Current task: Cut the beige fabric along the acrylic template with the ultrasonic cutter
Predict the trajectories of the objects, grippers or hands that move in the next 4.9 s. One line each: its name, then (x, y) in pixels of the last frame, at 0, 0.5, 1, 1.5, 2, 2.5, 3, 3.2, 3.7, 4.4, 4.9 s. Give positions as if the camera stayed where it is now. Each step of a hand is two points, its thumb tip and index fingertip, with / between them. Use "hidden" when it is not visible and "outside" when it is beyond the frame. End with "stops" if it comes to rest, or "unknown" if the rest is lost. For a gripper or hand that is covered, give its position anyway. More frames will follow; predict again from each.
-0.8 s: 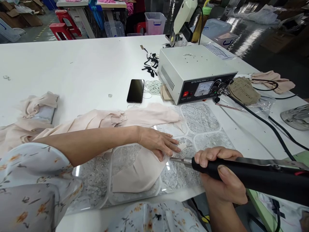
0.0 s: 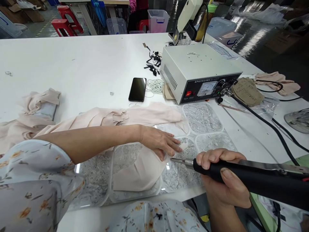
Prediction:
black handheld ultrasonic cutter: (252, 178) (254, 180) (258, 177) (259, 176) (257, 181) (248, 179) (251, 179) (252, 178) (258, 176) (294, 180) (292, 179)
left hand: (163, 161)/(166, 161) (164, 162)/(167, 161) (166, 165)/(167, 159) (164, 161)/(169, 162) (162, 160)/(170, 162) (163, 160)/(171, 163) (162, 159)/(170, 162) (162, 160)/(170, 162) (162, 160)/(163, 162) (160, 155)/(163, 157) (160, 155)/(160, 156)
right hand: (223, 168)/(225, 162) (230, 170)/(232, 164) (229, 165)/(233, 160) (227, 162)/(231, 158) (232, 170)/(234, 164) (225, 172)/(227, 166) (230, 171)/(232, 164) (226, 169)/(230, 162) (228, 164)/(232, 159) (234, 160)/(236, 155) (234, 159)/(234, 155)

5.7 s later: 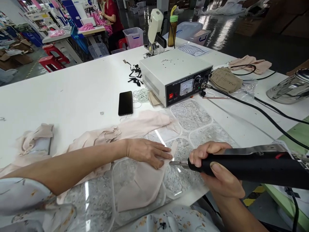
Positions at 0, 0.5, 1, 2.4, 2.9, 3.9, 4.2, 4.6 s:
black handheld ultrasonic cutter: (248, 166) (242, 167) (242, 172) (295, 190) (288, 178) (263, 177) (253, 168) (241, 163)
single beige fabric piece: (144, 182) (143, 182) (144, 182) (143, 189) (147, 173) (162, 184) (162, 182) (160, 181)
left hand: (158, 164)/(158, 167) (158, 165)/(157, 170) (158, 164)/(158, 171) (164, 177)/(172, 166) (159, 202)/(165, 182) (154, 189)/(165, 176) (156, 182)/(165, 172) (160, 169)/(165, 171)
right hand: (213, 162)/(212, 153) (208, 161)/(208, 154) (207, 166)/(208, 159) (262, 182)/(256, 171) (240, 166)/(241, 156) (232, 169)/(228, 161) (222, 161)/(219, 154) (213, 158)/(210, 151)

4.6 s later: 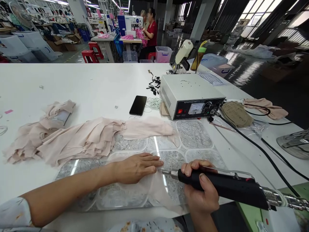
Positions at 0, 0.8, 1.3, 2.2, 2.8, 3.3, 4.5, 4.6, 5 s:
black handheld ultrasonic cutter: (225, 186) (226, 184) (228, 184) (222, 176) (221, 174) (221, 170) (239, 183) stops
left hand: (151, 171)/(154, 175) (151, 173)/(154, 172) (150, 173)/(151, 174) (151, 172)/(154, 174) (151, 171)/(154, 174) (151, 170)/(152, 173) (149, 171)/(163, 171) stops
right hand: (202, 174)/(201, 167) (203, 172)/(202, 166) (206, 173)/(210, 166) (198, 166)/(203, 164) (199, 165)/(202, 163) (196, 159)/(199, 159) (211, 173)/(210, 169) (213, 173)/(212, 168) (210, 170)/(212, 165)

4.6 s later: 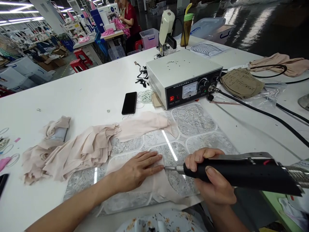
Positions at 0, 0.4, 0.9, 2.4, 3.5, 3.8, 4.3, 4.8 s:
black handheld ultrasonic cutter: (241, 173) (240, 173) (232, 170) (235, 175) (248, 182) (242, 179) (245, 180) (247, 188)
right hand: (208, 165)/(208, 159) (205, 162)/(207, 156) (197, 157)/(201, 151) (200, 164)/(204, 162) (215, 175)/(214, 167) (209, 171)/(209, 164) (211, 172)/(212, 167) (212, 181)/(211, 173)

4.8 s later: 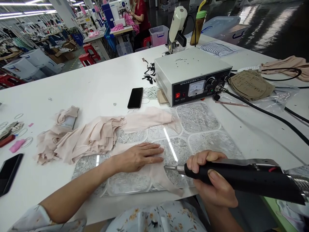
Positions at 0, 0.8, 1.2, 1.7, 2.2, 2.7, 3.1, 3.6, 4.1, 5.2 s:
black handheld ultrasonic cutter: (244, 177) (241, 179) (237, 179) (249, 182) (247, 180) (245, 179) (248, 184) (250, 187) (250, 188) (222, 163)
single beige fabric piece: (147, 168) (145, 166) (145, 167) (145, 156) (141, 158) (140, 158) (141, 158) (141, 158) stops
left hand: (149, 160)/(163, 161) (153, 177)/(162, 169) (153, 177)/(163, 168) (150, 164)/(160, 160) (155, 183)/(162, 173) (157, 184)/(165, 174) (159, 184)/(166, 174) (160, 186)/(166, 175) stops
right hand: (211, 170)/(211, 163) (212, 171)/(212, 166) (205, 170)/(208, 167) (215, 172)/(217, 166) (213, 171)/(213, 163) (211, 171)/(212, 163) (213, 174)/(214, 167) (214, 176)/(216, 170) (213, 177)/(215, 171) (189, 150)/(194, 146)

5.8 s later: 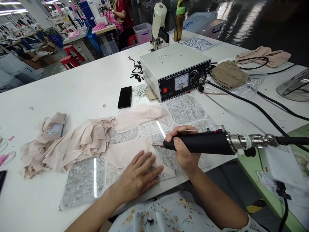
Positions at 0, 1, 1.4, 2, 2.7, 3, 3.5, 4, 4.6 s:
black handheld ultrasonic cutter: (205, 142) (202, 141) (202, 141) (228, 175) (229, 178) (227, 178) (220, 174) (224, 174) (221, 163)
right hand: (174, 137)/(179, 133) (174, 135)/(177, 133) (174, 135)/(178, 132) (209, 172)/(206, 164) (207, 173)/(206, 167) (204, 172)/(205, 167) (194, 168)/(198, 163) (190, 166)/(194, 165) (190, 155)/(192, 150)

